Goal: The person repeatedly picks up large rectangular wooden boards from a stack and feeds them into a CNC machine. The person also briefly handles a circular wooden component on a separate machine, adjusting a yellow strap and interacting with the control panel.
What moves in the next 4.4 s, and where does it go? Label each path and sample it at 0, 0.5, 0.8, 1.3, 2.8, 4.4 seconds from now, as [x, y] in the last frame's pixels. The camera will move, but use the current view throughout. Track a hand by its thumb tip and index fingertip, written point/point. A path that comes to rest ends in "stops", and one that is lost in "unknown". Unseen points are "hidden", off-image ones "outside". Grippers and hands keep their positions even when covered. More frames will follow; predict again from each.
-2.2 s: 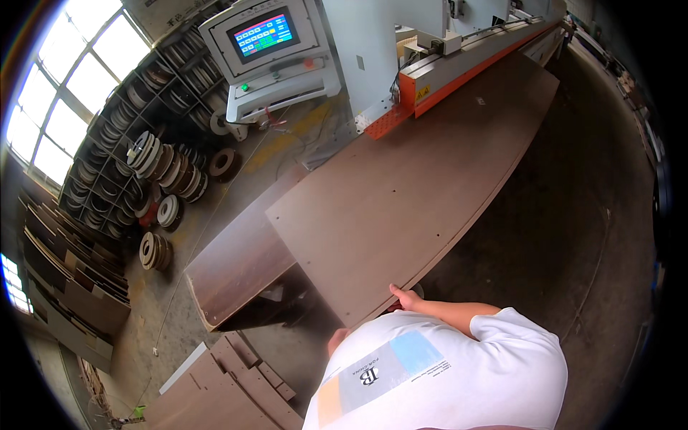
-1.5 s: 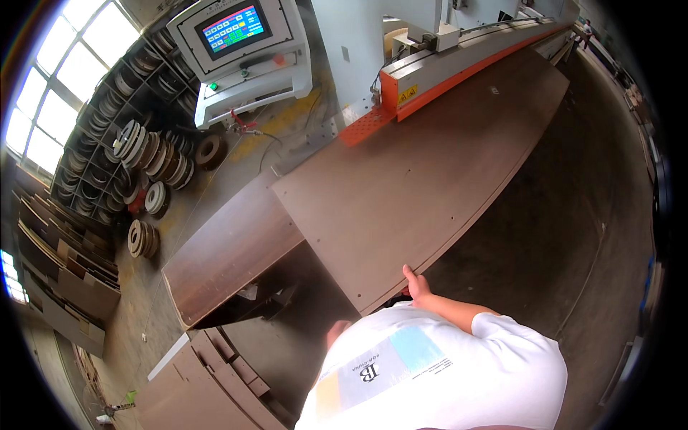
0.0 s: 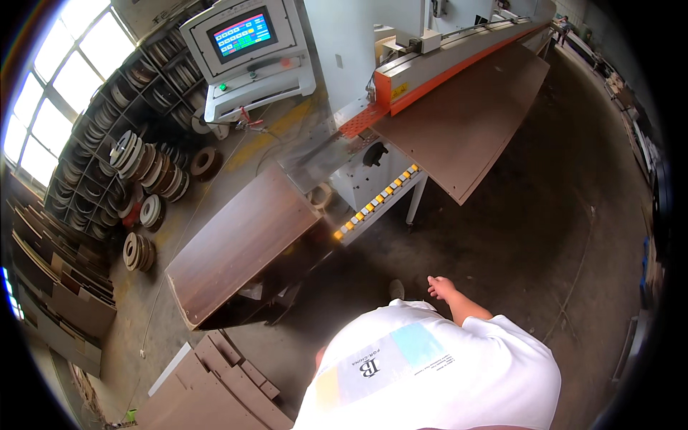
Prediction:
left hand: [332, 347]/[334, 347] [326, 340]/[329, 341] [324, 340]/[326, 341] [325, 341]/[327, 342] [341, 332]/[341, 332] [295, 384]/[298, 384]
right hand: [428, 278]/[428, 285] [417, 293]/[419, 298] [416, 295]/[418, 299] [416, 293]/[419, 297] [427, 276]/[429, 281] [256, 308]/[260, 308]

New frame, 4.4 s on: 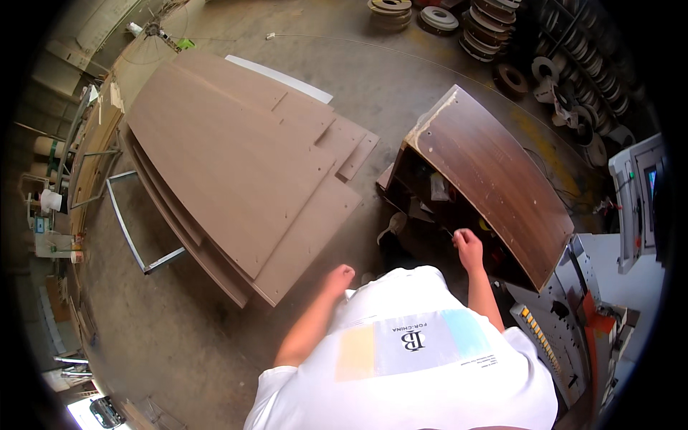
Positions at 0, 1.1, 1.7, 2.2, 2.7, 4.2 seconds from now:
left hand: [352, 271]/[351, 272] [355, 223]/[348, 221] [331, 167]/[325, 162] [322, 179]/[318, 172] [325, 186]/[323, 178] [349, 112]/[348, 114]
right hand: [458, 233]/[456, 236] [445, 157]/[448, 170] [446, 156]/[449, 168] [446, 159]/[449, 171] [441, 157]/[443, 170] [447, 144]/[441, 157]

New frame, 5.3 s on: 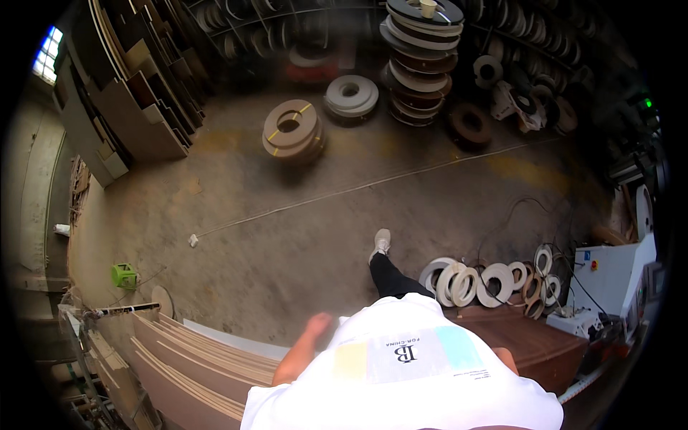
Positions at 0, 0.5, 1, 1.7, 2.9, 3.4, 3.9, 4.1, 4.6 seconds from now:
tan edge banding roll: [289, 126] [289, 126] [289, 126] [293, 113] [450, 121] [510, 107] [566, 120] hidden hidden
yellow strap: [272, 135] [272, 135] [272, 135] [275, 121] hidden hidden hidden hidden hidden
left hand: [330, 317]/[331, 318] [316, 193]/[318, 196] [302, 151]/[302, 155] [304, 117]/[298, 125] [456, 121]/[452, 125] [511, 99]/[502, 101] [564, 115]/[557, 116] [576, 121]/[570, 122] [596, 121]/[591, 121]
right hand: [476, 353]/[481, 362] [430, 229]/[432, 238] [408, 231]/[408, 239] [384, 215]/[383, 217] [500, 196]/[496, 198] [535, 202]/[530, 203] [588, 188]/[585, 190] [603, 188]/[601, 190] [613, 174]/[610, 175]

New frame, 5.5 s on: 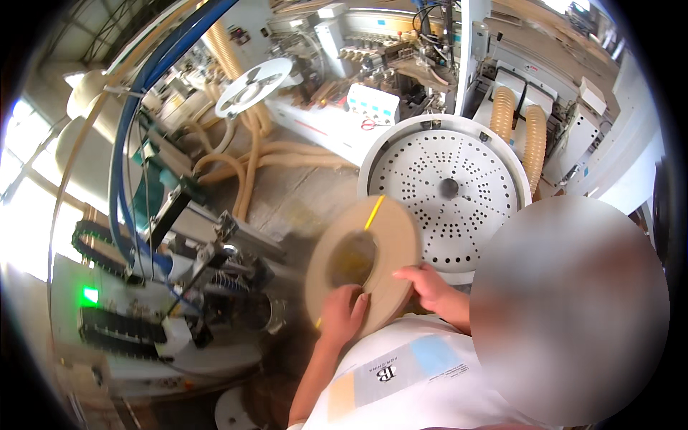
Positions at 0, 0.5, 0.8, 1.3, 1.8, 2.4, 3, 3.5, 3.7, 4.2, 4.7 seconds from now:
tan edge banding roll: [363, 264] [449, 189] [448, 200] [439, 189] [441, 170] [441, 170] [448, 188] [448, 195] stops
red-handled scissors: [372, 125] [372, 125] [372, 125] [372, 125] [376, 120] [379, 133] [422, 125] [443, 145] [433, 151] [425, 199] [413, 194]
yellow strap: [374, 212] [490, 185] [482, 217] [451, 224] stops
yellow strap: [318, 322] [407, 162] [417, 162] [459, 151] stops
left hand: [365, 298]/[360, 291] [328, 246]/[329, 244] [311, 245]/[314, 244] [342, 180]/[340, 184] [367, 132]/[371, 132] [373, 145]/[372, 147] [415, 140]/[412, 140] [440, 151]/[433, 148] [431, 160]/[425, 153] [425, 208]/[424, 197] [410, 199]/[408, 186]
right hand: [397, 271]/[389, 270] [459, 221]/[459, 213] [434, 236]/[434, 234] [401, 229]/[407, 238] [380, 207]/[412, 205] [386, 185]/[414, 188] [395, 180]/[424, 189] [398, 175]/[423, 181] [393, 170]/[414, 175] [373, 187]/[383, 189] [377, 199]/[389, 203]

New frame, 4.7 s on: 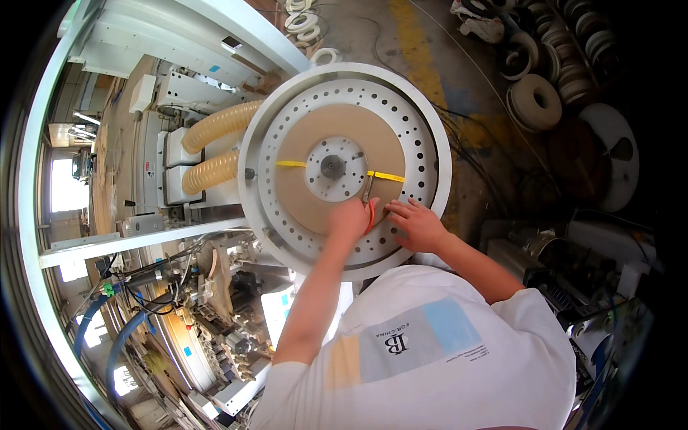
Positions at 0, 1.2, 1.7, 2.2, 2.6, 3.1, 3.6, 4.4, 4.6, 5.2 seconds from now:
tan edge banding roll: [340, 170] [340, 170] [340, 170] [340, 170] [340, 170] [340, 170] [333, 174] [320, 177] [319, 177] [297, 190]
red-handled scissors: [370, 200] [342, 289] [366, 331] [333, 310] [298, 302] stops
yellow strap: [387, 176] [298, 102] [297, 163] [260, 162] [268, 277] [262, 326] [158, 345] hidden hidden hidden
yellow strap: [290, 163] [290, 163] [282, 165] [229, 174] [266, 282] [255, 320] [154, 357] hidden hidden hidden
left hand: [375, 202]/[360, 216] [351, 289]/[355, 294] [367, 327]/[368, 330] [338, 314]/[339, 317] [291, 299]/[284, 290] [280, 336]/[277, 337] [209, 366]/[197, 370] [276, 248]/[270, 239] [279, 249]/[275, 243] [265, 255]/[264, 255]
right hand: [401, 236]/[395, 221] [313, 126]/[320, 121] [303, 167]/[305, 161] [255, 175]/[259, 175] [278, 277]/[281, 272] [269, 269]/[270, 262] [286, 193]/[278, 176] [290, 227]/[286, 224] [296, 230]/[289, 224] [280, 229]/[277, 222]

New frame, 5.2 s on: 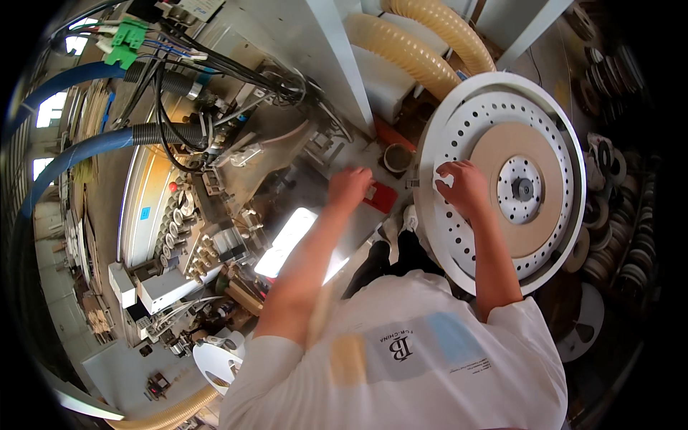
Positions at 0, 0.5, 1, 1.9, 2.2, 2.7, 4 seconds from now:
tan edge banding roll: [516, 189] [504, 177] [504, 177] [504, 177] [504, 177] [504, 177] hidden
left hand: [370, 180]/[367, 179] [312, 152]/[312, 145] [317, 218]/[324, 210] [232, 218]/[215, 208] [231, 220]/[216, 210] unknown
right hand: [441, 184]/[441, 175] [394, 177]/[388, 173] [378, 169]/[371, 165] [340, 149]/[331, 148] [330, 147]/[320, 146] [287, 134]/[285, 130] [283, 128]/[280, 122]

